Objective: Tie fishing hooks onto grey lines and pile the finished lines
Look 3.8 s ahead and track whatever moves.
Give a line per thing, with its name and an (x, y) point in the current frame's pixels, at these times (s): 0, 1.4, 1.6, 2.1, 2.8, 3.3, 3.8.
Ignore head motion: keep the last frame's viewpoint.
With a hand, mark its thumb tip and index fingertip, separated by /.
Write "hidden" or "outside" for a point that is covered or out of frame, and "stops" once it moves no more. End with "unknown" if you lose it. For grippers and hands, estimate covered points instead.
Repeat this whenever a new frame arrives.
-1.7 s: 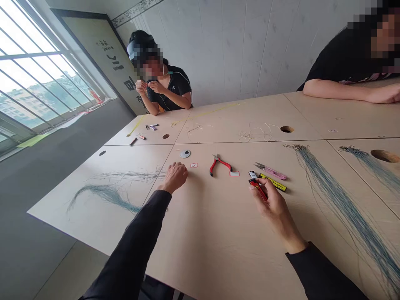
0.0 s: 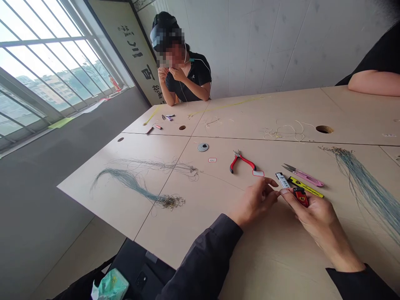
red lighter: (301, 197) (302, 191) (303, 190) (303, 191) (303, 191) (296, 192) (288, 199)
left hand: (283, 193)/(280, 188) (276, 187)/(277, 191) (278, 190)/(278, 193) (279, 190)/(276, 194) (282, 190)/(277, 196) (280, 191)/(276, 194) (281, 191)/(280, 194)
right hand: (284, 189)/(291, 204) (285, 186)/(297, 201) (286, 186)/(301, 202) (286, 186)/(284, 191) (285, 188)/(285, 195) (295, 182)/(287, 196) (290, 184)/(297, 210)

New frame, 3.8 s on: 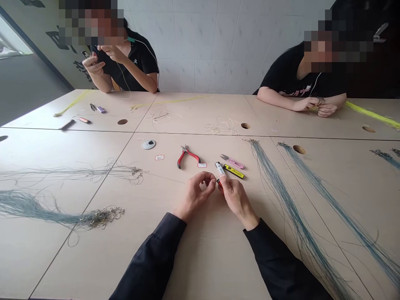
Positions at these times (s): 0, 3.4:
red lighter: (220, 186) (270, 132)
grey fishing line with hook: (177, 181) (233, 135)
left hand: (215, 180)/(215, 183) (203, 171)/(205, 171)
right hand: (220, 173)/(226, 193) (260, 136)/(263, 138)

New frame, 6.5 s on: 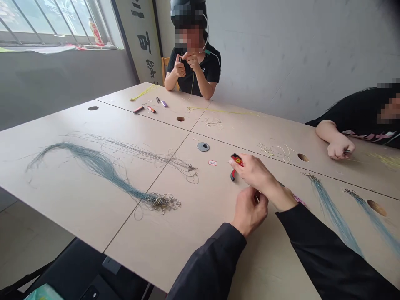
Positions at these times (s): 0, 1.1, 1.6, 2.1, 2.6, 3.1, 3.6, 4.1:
red lighter: (238, 160) (299, 205) (300, 204) (298, 206) (290, 209) (283, 208) (281, 209) (299, 206)
grey fishing line with hook: (206, 163) (238, 181) (239, 183) (236, 183) (234, 183) (236, 184) stops
left hand: (268, 196)/(267, 200) (273, 196)/(271, 199) (278, 201)/(276, 205) (278, 203)/(276, 206) (274, 199)/(272, 201) (278, 201)/(276, 204) (279, 201)/(276, 204) (285, 201)/(277, 204)
right hand: (231, 162)/(238, 168) (290, 199)/(291, 210) (291, 200)/(287, 208) (289, 200)/(285, 207) (294, 195)/(286, 216) (284, 196)/(287, 218) (281, 199)/(286, 219) (290, 198)/(283, 203)

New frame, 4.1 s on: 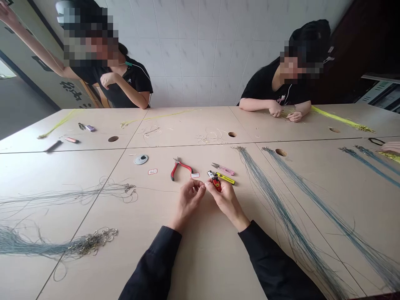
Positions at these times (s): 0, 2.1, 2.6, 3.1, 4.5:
red lighter: (216, 184) (268, 142) (256, 139) (274, 151) (388, 286)
grey fishing line with hook: (164, 191) (241, 144) (259, 170) (291, 192) (315, 218)
left hand: (206, 184)/(204, 189) (197, 181)/(197, 177) (198, 181)/(198, 178) (200, 181)/(199, 178) (203, 181)/(201, 177)
right hand: (206, 181)/(208, 186) (256, 144)/(268, 145) (249, 143)/(251, 146) (266, 154)/(270, 157) (356, 268)/(341, 258)

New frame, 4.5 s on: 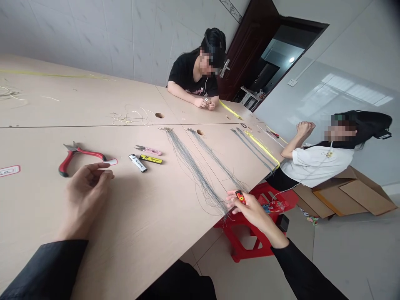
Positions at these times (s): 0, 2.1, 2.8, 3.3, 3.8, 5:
red lighter: (241, 197) outside outside outside (21, 169) (149, 169)
grey fishing line with hook: hidden outside outside outside outside (49, 204)
left hand: (114, 169)/(113, 166) (117, 179)/(117, 175) (120, 179)/(117, 175) (123, 180)/(118, 176) unknown
right hand: (231, 196)/(227, 194) outside outside outside (10, 162)/(46, 165) (135, 172)/(142, 184)

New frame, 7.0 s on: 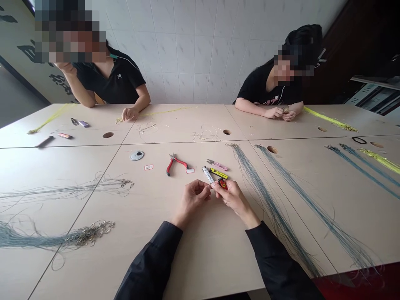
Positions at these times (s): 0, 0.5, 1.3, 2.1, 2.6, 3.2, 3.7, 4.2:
red lighter: (223, 184) (215, 189) (206, 176) stops
silver nail clipper: (208, 175) (208, 175) (214, 168) (211, 169) (205, 178) (207, 184) stops
left hand: (213, 185)/(210, 191) (200, 175)/(197, 181) (199, 174)/(197, 181) (199, 175)/(197, 181) (201, 177)/(200, 182) (202, 179)/(201, 183) stops
right hand: (212, 183)/(216, 193) (210, 187)/(209, 187) (215, 175)/(216, 172) (208, 171)/(205, 174) (208, 174)/(203, 185) (207, 174)/(211, 189) (207, 175)/(208, 189) (211, 174)/(211, 188)

